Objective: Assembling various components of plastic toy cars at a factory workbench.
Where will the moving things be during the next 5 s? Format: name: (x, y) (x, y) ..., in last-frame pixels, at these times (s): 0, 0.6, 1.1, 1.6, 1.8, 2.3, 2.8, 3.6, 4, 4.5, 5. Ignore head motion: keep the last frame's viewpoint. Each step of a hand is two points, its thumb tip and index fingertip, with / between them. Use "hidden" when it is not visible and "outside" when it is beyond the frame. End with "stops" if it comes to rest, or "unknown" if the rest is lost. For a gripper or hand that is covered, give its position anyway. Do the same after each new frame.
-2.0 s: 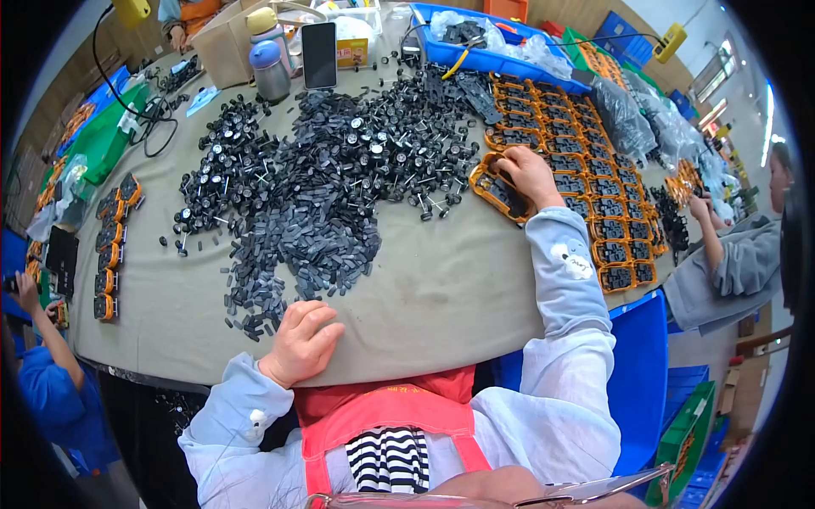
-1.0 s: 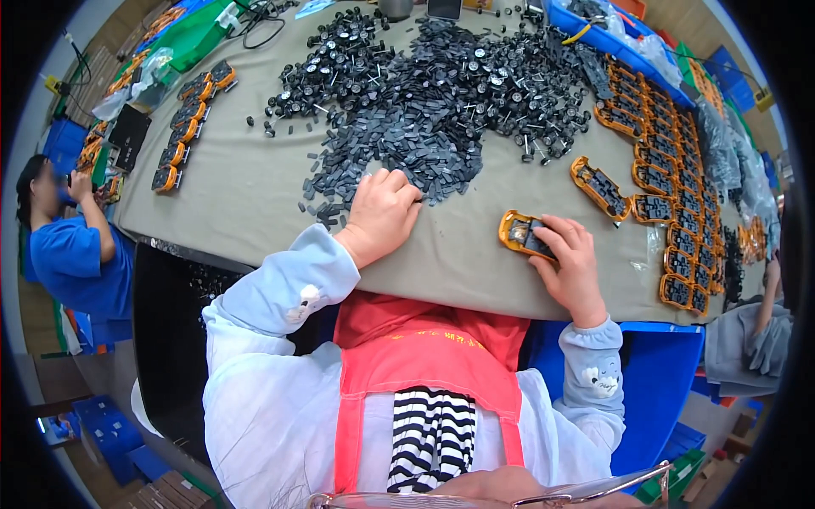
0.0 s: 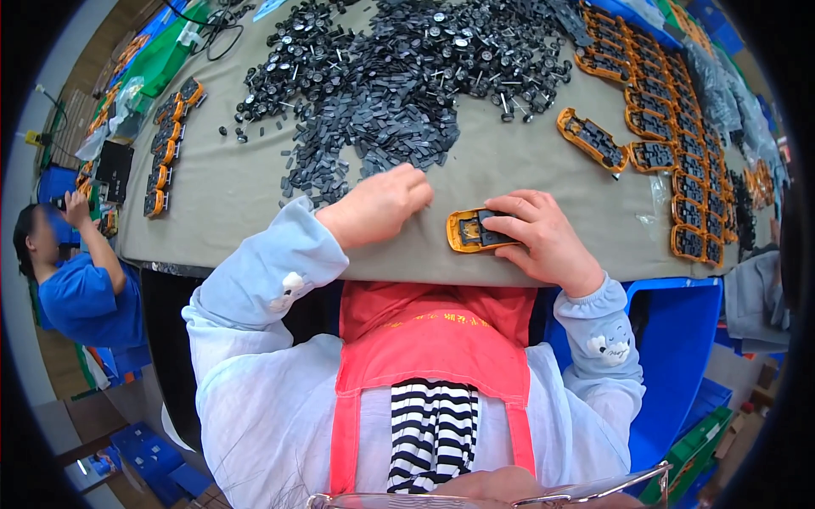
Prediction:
orange toy car body: (488, 230) (487, 226) (489, 227) (486, 236) (486, 236) (486, 236) (486, 236) (482, 225) (484, 223) (478, 200) (479, 204)
axle with two black wheels: hidden hidden hidden (522, 118) (525, 118) (567, 134) (523, 228) (514, 225) (512, 228) (508, 211) (510, 216)
axle with two black wheels: hidden hidden hidden hidden hidden (262, 105) (388, 228) (458, 220) (459, 221) (458, 210) (459, 210)
left hand: (411, 208)/(421, 201) (447, 233)/(456, 227) (431, 248)/(440, 242) (337, 185)/(338, 177) (277, 130)/(273, 127) (270, 107)/(268, 104) (382, 248)/(383, 236) (452, 241)/(469, 200) (452, 237)/(473, 196) (448, 231)/(468, 186) (449, 230)/(470, 188)
right hand: (509, 255)/(494, 222) (508, 249)/(490, 218) (505, 254)/(489, 223) (533, 124)/(531, 117) (533, 115)/(534, 110) (574, 142)/(574, 133) (538, 250)/(534, 237) (514, 254)/(514, 208) (518, 250)/(516, 201) (578, 36)/(588, 30) (593, 39)/(606, 33)

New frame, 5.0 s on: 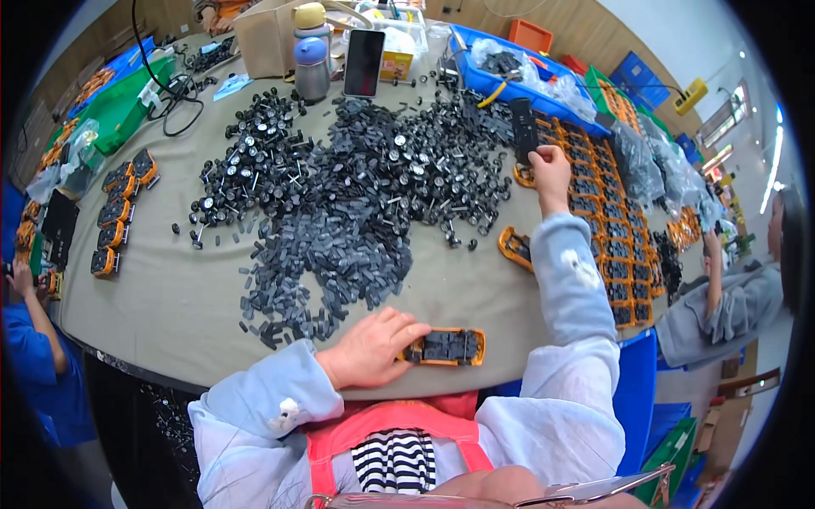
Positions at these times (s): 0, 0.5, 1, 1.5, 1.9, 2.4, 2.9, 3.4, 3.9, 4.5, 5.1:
orange toy car body: (442, 346) (431, 363) (426, 365) (410, 371) (427, 368) (438, 361) (442, 352) (442, 352) (437, 337) (131, 319) (102, 311)
black car base plate: (523, 130) (522, 334) (511, 342) (416, 367) (428, 364) (439, 359) (442, 351) (443, 351) (435, 334) (126, 317) (98, 310)
axle with two black wheels: (465, 346) (453, 360) (451, 363) hidden hidden hidden hidden hidden hidden hidden hidden
axle with two black wheels: (419, 346) (406, 357) (401, 359) hidden hidden hidden hidden hidden hidden hidden hidden
left hand: (411, 363)/(428, 327) (398, 373)/(412, 339) (396, 375)/(405, 336) (398, 379)/(407, 334) (403, 379)/(413, 335) (415, 375)/(426, 357) (417, 370)/(427, 353) (416, 370)/(438, 349) (401, 355)/(397, 334) (127, 323)/(132, 311) (100, 323)/(107, 327)
right hand: (531, 153)/(543, 145) (525, 354)/(533, 337) (510, 363)/(519, 341) (432, 385)/(429, 363) (449, 383)/(453, 342) (450, 379)/(457, 337) (455, 373)/(459, 329) (460, 353)/(459, 328) (460, 349)/(456, 335) (483, 366)/(480, 362) (532, 272)/(539, 251)

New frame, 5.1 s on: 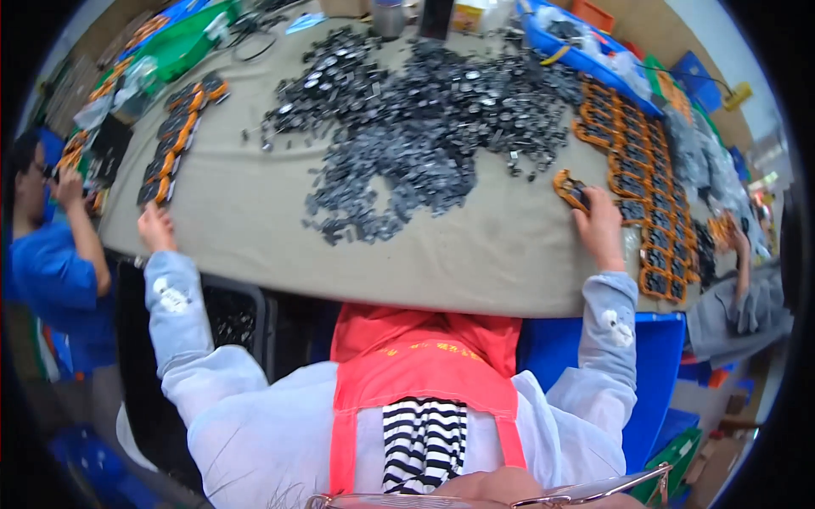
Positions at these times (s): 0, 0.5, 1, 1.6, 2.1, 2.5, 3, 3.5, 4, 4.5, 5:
orange toy car body: (577, 196) (491, 262) (492, 260) (475, 262) (475, 263) (485, 264) stops
orange toy car body: (596, 136) (596, 136) (596, 136) (596, 136) (596, 136) (596, 136) (595, 136) (575, 170) (574, 203) stops
axle with two black wheels: hidden hidden hidden hidden hidden hidden hidden hidden (355, 100) (339, 127) (332, 129)
bunch of black wheel axles: hidden hidden hidden hidden hidden (482, 94) (482, 94) (482, 94) (487, 95) (501, 149) (509, 150)
left hand: (151, 200)/(156, 206) (379, 223)/(382, 218) (388, 219)/(390, 213) (436, 266)/(448, 259) (430, 268)/(445, 265) (414, 264)/(436, 258) (299, 183)/(299, 177) (352, 104)/(353, 93) (352, 117)/(359, 110) (340, 142)/(343, 135) (330, 144)/(336, 133)
right hand: (581, 212)/(589, 192) (498, 284)/(503, 254) (502, 279)/(509, 248) (497, 280)/(488, 252) (498, 280)/(488, 251) (545, 207)/(547, 190) (605, 148)/(603, 130) (585, 182)/(588, 164) (480, 92)/(481, 63) (505, 131)/(499, 115) (538, 66)/(542, 71)

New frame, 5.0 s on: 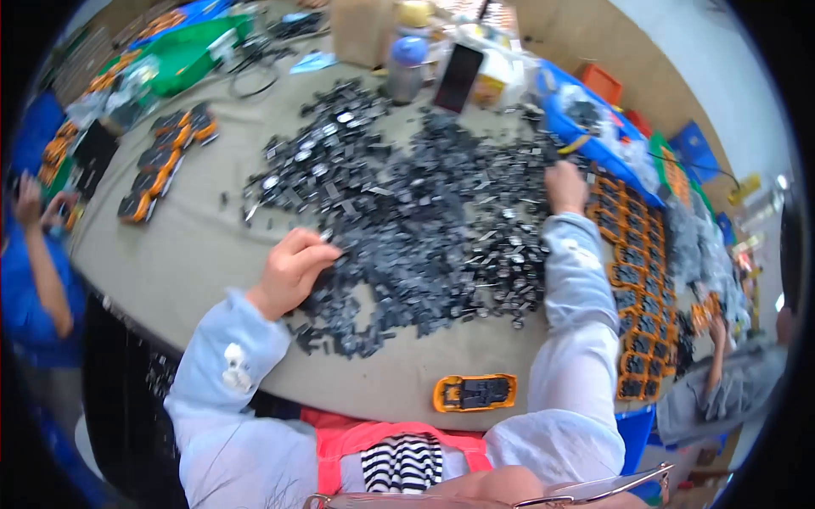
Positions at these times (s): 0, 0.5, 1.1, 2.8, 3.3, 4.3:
orange toy car body: (475, 392) (475, 392) (475, 392) (466, 391) (461, 398) (459, 403)
black car base plate: hidden (554, 295) (544, 365) (550, 364) (544, 364) (463, 408)
axle with two black wheels: (332, 243) (323, 248) (424, 400) (445, 388) (440, 393) hidden
axle with two black wheels: hidden hidden (530, 334) (493, 403) (485, 409) hidden
left hand: (329, 260)/(337, 252) (323, 261)/(327, 250) (416, 416)/(433, 396) (429, 402)/(460, 375) (429, 403)/(457, 377) (432, 411)/(462, 376)
right hand: (556, 168)/(558, 172) (584, 315)/(573, 315) (536, 353)/(544, 344) (488, 417)/(494, 381) (536, 385)/(551, 364) (477, 424)/(480, 396)

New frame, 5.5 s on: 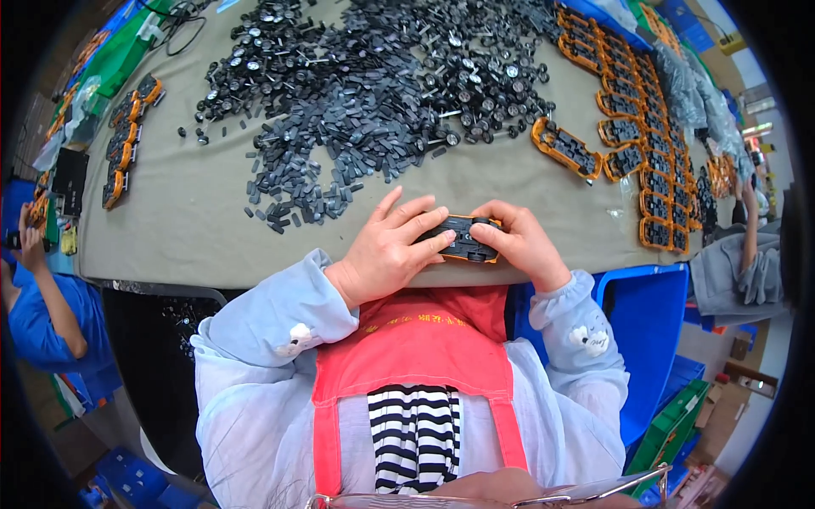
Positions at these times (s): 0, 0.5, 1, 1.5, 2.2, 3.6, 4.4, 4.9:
orange toy car body: (458, 238) (383, 242) (115, 223) (117, 209) stops
orange toy car body: (567, 149) (567, 149) (567, 149) (567, 157) (509, 196) (447, 232) (458, 248) (458, 248)
black car base plate: (458, 237) (376, 251) (110, 224) (112, 208) stops
axle with two black wheels: hidden hidden hidden hidden (497, 178) (504, 172) (504, 190) (537, 187)
left hand: (434, 256)/(452, 229) (363, 259)/(376, 228) (107, 232)/(111, 223) (124, 207)/(131, 210) (351, 195)/(350, 190) (395, 247)/(402, 242) (278, 167)/(285, 154) (250, 163)/(256, 154)
right hand: (478, 230)/(474, 219) (476, 278)/(470, 252) (507, 249)/(504, 246) (577, 178)/(584, 150) (511, 233)/(513, 194) (471, 257)/(448, 222) (536, 202)/(526, 183) (536, 204)/(537, 193)

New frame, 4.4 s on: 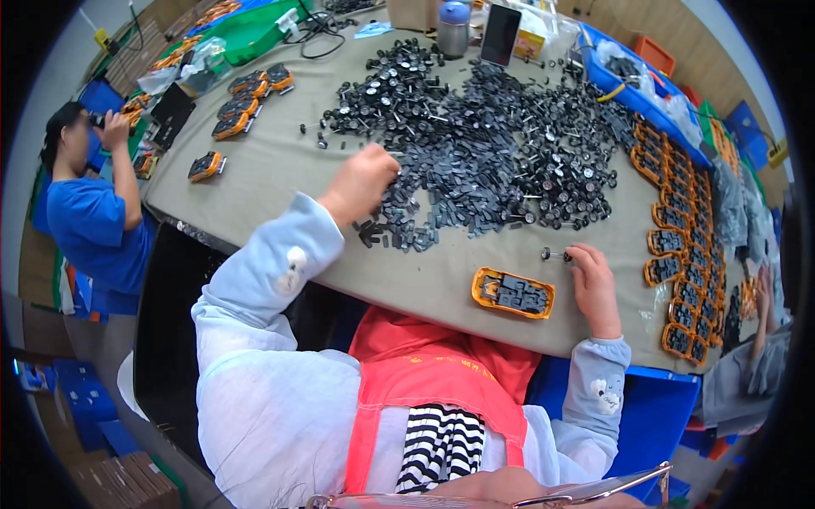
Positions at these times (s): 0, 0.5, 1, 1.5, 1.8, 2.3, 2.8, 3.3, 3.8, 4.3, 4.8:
orange toy car body: (513, 293) (513, 293) (513, 293) (512, 279) (514, 282) (517, 256) (513, 256) (510, 268) (508, 276) (502, 275) (500, 272)
black car base plate: hidden hidden hidden hidden hidden hidden (613, 114) (597, 264) (586, 272) (506, 274) (501, 270)
axle with two black wheels: (556, 255) (583, 256) (538, 291) (534, 286) (535, 289) (536, 260) (534, 259) (529, 275) (529, 283) hidden hidden
axle with two black wheels: hidden (372, 162) (456, 269) (492, 273) (494, 274) (495, 248) (491, 244) (488, 257) (486, 266) hidden hidden
left hand: (392, 185)/(402, 176) (368, 174)/(376, 168) (446, 289)/(459, 270) (483, 289)/(504, 259) (481, 287)/(510, 257) (481, 265)/(508, 234) (476, 260)/(505, 230) (478, 274)/(503, 241) (475, 280)/(501, 246) (476, 281)/(502, 238) (476, 279)/(504, 236)
right hand: (580, 268)/(575, 250) (579, 270)/(582, 260) (546, 311)/(551, 301) (534, 307)/(541, 287) (536, 304)/(544, 268) (620, 168)/(624, 159) (622, 127)/(627, 122) (608, 284)/(617, 272) (582, 295)/(597, 277) (522, 298)/(525, 269) (515, 293)/(516, 266)

